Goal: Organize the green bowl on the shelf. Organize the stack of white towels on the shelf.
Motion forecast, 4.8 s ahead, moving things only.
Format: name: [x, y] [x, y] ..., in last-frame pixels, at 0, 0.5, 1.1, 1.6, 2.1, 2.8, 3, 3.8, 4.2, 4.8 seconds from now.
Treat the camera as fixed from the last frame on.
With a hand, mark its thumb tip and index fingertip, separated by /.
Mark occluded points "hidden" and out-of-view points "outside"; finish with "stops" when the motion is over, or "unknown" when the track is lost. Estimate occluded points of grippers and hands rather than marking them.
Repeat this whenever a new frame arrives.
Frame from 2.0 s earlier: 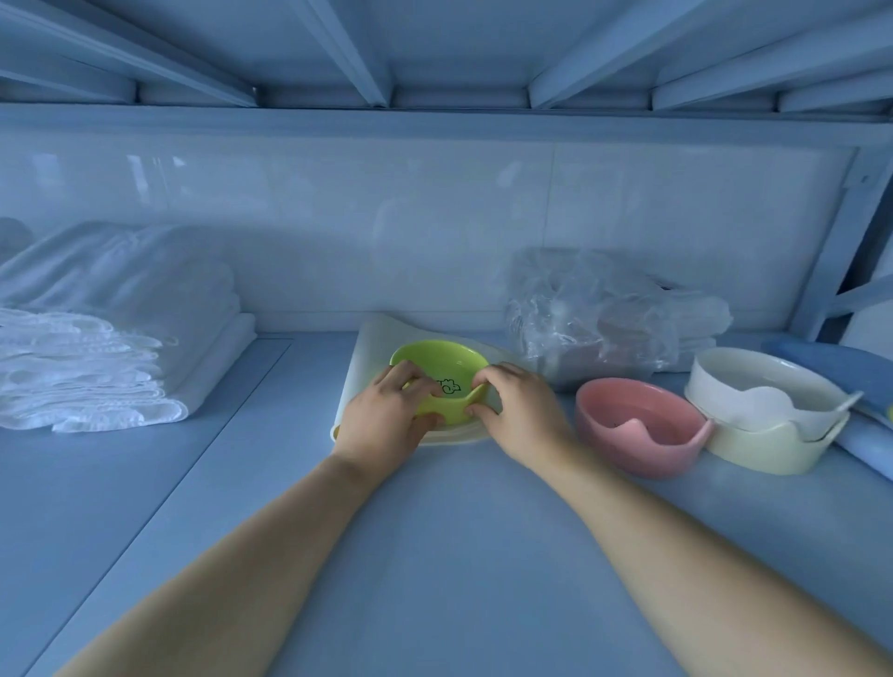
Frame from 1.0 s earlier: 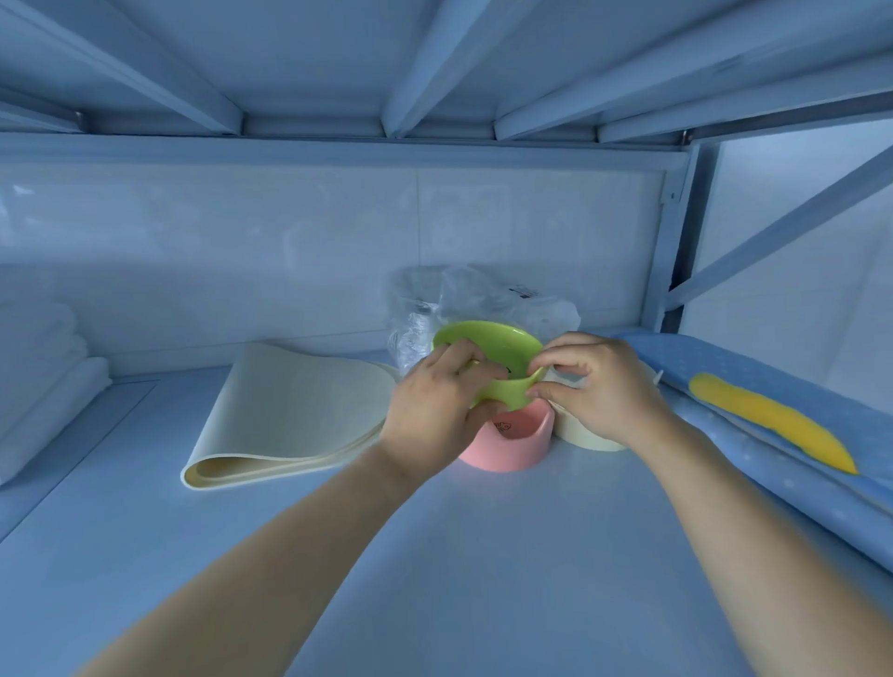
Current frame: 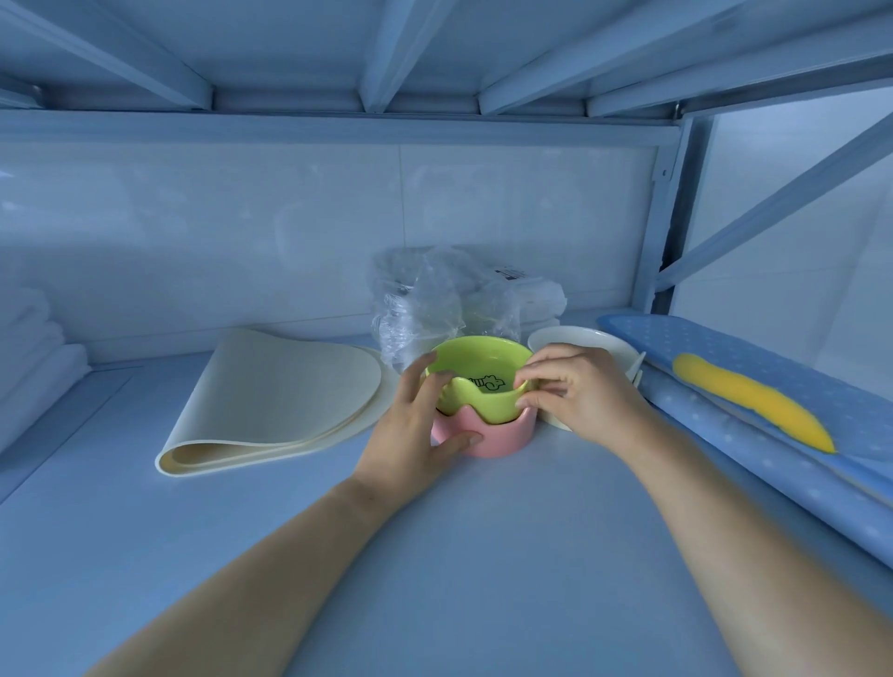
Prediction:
left hand: [479, 435]/[457, 377] [477, 431]/[453, 382] [477, 429]/[464, 365] [479, 432]/[463, 366] [476, 422]/[453, 352] [234, 423]/[226, 391] [129, 443]/[122, 404] outside outside outside
right hand: [518, 401]/[513, 385] [505, 427]/[504, 395] [502, 434]/[504, 397] [494, 431]/[493, 395] [468, 422]/[469, 387] [258, 436]/[251, 412] [159, 450]/[153, 424] outside outside outside

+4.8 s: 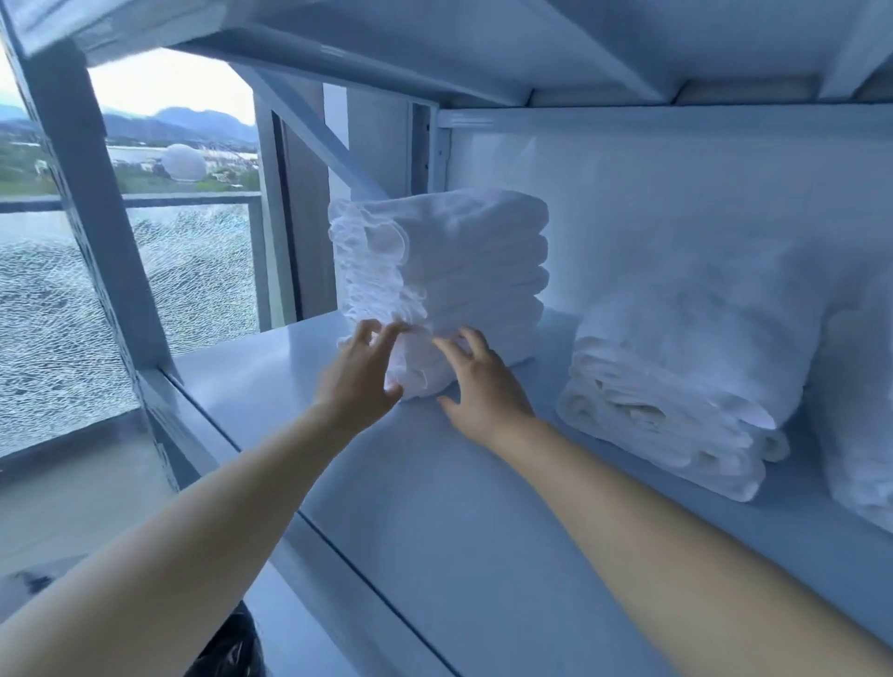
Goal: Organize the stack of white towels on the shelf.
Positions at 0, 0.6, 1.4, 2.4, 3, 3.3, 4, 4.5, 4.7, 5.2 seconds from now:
tall stack of white towels: [440, 286] [439, 289] [434, 286] [401, 288] [284, 299] [282, 297] [293, 286] [292, 289] [287, 288] [312, 295]
left hand: [393, 384]/[406, 330] [418, 399]/[414, 335] [401, 389]/[416, 338] [352, 389]/[379, 346] [217, 428]/[250, 374] [212, 423]/[245, 369] [242, 406]/[260, 356] [241, 409]/[261, 351] [255, 420]/[252, 353] [443, 410]/[441, 348]
right hand: [442, 392]/[434, 337] [447, 385]/[427, 337] [455, 385]/[450, 344] [411, 384]/[413, 318] [301, 409]/[296, 340] [301, 405]/[295, 342] [310, 385]/[306, 332] [314, 385]/[309, 327] [319, 381]/[323, 328] [481, 395]/[476, 337]

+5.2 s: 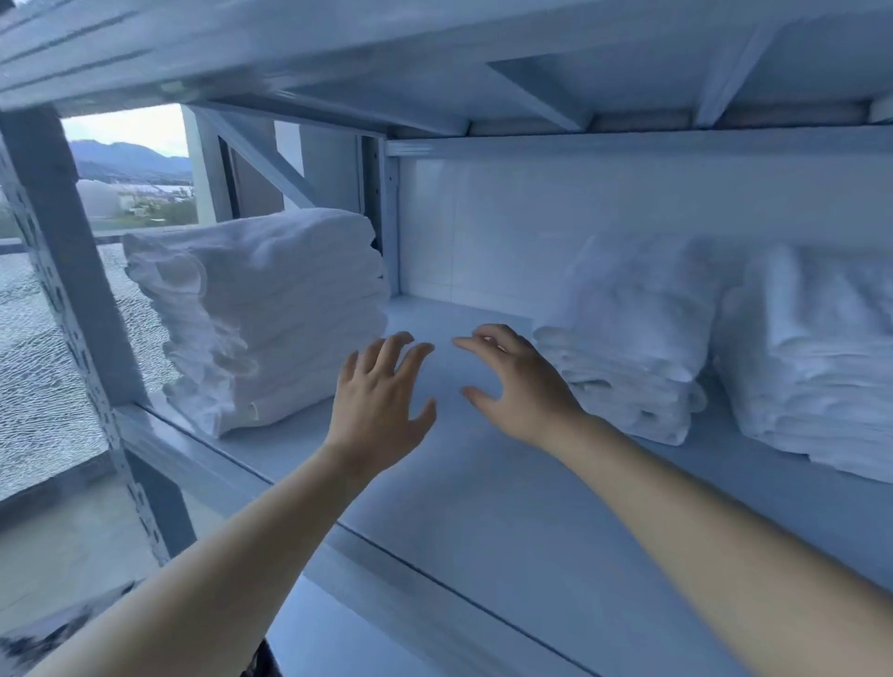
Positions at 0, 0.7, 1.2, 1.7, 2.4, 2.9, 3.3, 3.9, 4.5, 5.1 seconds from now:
loosely folded stack of white towels: [635, 335] [635, 335] [635, 335] [629, 330] [618, 335] [619, 339] [594, 344] [588, 347] [590, 345] [482, 352]
left hand: [432, 402]/[424, 349] [604, 390]/[640, 313] [600, 409]/[619, 351] [598, 426]/[627, 413] [570, 417]/[586, 413] [557, 422]/[577, 425] [505, 412]/[530, 415] [576, 434]/[584, 343] [585, 400]/[591, 395] [426, 447]/[470, 423]
right hand: [464, 384]/[454, 335] [683, 403]/[678, 333] [665, 422]/[684, 348] [669, 413]/[699, 343] [648, 409]/[675, 333] [648, 420]/[683, 341] [604, 434]/[621, 351] [659, 416]/[670, 321] [635, 403]/[646, 331] [525, 414]/[527, 340]

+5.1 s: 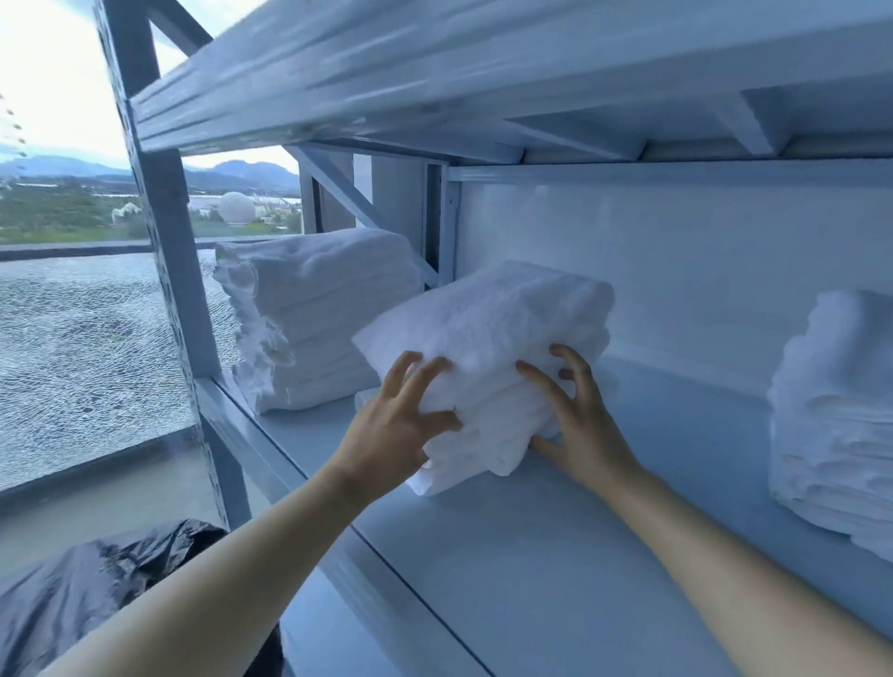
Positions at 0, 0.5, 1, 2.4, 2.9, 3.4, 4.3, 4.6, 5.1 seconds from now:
loosely folded stack of white towels: [484, 370] [458, 366] [462, 362] [445, 363] [447, 362] [439, 366] [408, 366] [415, 364] [419, 365]
left hand: [415, 450]/[455, 434] [441, 421]/[428, 339] [405, 439]/[436, 354] [381, 452]/[416, 364] [416, 482]/[435, 374] [395, 478]/[440, 382] [361, 472]/[402, 384] [370, 468]/[403, 384] [414, 430]/[416, 360]
right hand: [519, 435]/[521, 363] [488, 426]/[499, 341] [482, 427]/[481, 355] [474, 439]/[442, 364] [498, 443]/[485, 371] [495, 434]/[494, 365] [460, 430]/[455, 363] [464, 428]/[460, 362] [465, 437]/[459, 364]

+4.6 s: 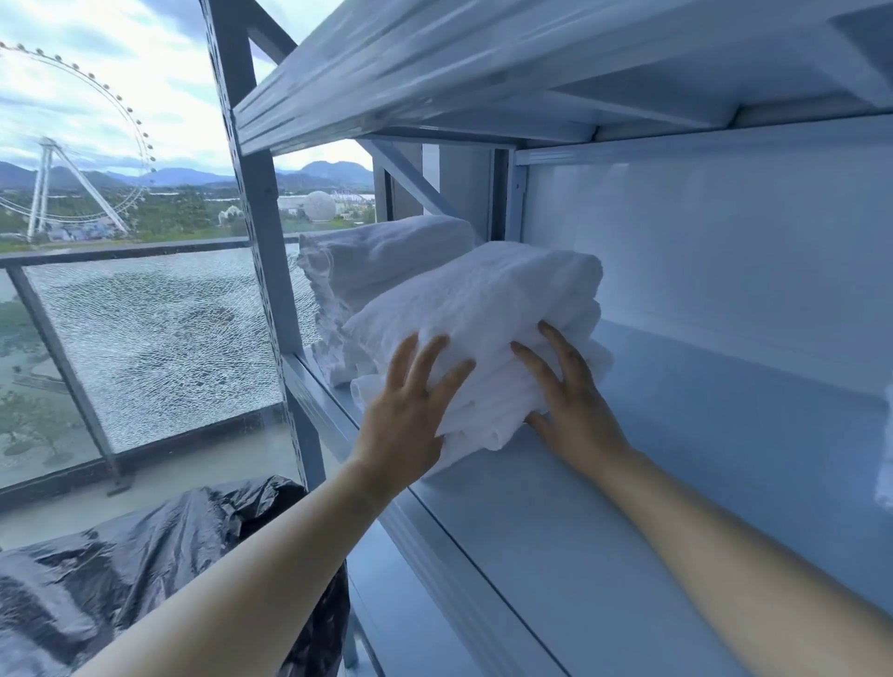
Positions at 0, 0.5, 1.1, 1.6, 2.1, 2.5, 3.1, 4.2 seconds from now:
loosely folded stack of white towels: [479, 349] [483, 351] [459, 319] stops
neat stack of white towels: [892, 432] [892, 432] [892, 432] [892, 432] [892, 432] outside outside [807, 495]
left hand: [430, 439]/[461, 360] [471, 405]/[474, 338] [505, 383]/[511, 329] [798, 443]/[822, 352] outside outside outside [605, 535]/[703, 422]
right hand: [522, 408]/[518, 342] [522, 416]/[517, 343] [537, 399]/[540, 329] [846, 466]/[892, 355] outside outside outside [726, 655]/[791, 491]

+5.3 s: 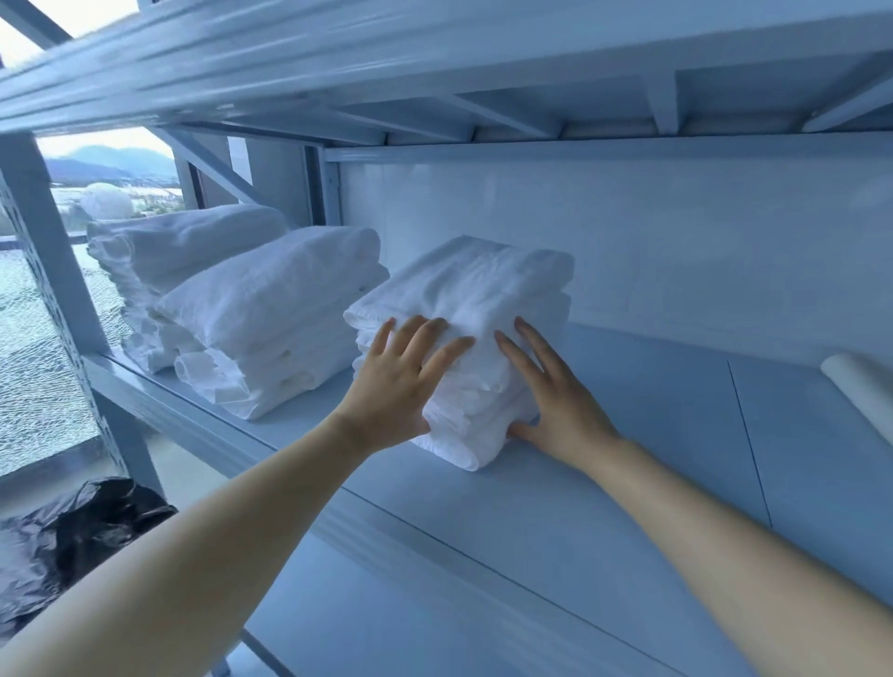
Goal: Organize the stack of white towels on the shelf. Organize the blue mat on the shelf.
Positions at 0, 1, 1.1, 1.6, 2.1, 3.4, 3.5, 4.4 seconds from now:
neat stack of white towels: [467, 346] [377, 354] [379, 353] [363, 353] [360, 351] [489, 402] [489, 402] hidden
left hand: [407, 419]/[460, 337] [350, 391]/[371, 315] [380, 393]/[380, 308] [377, 415]/[374, 313] [389, 415]/[387, 324] outside outside unknown
right hand: [503, 423]/[500, 331] [417, 439]/[410, 336] [419, 438]/[412, 333] [408, 425]/[394, 339] [415, 425]/[406, 338] outside outside unknown

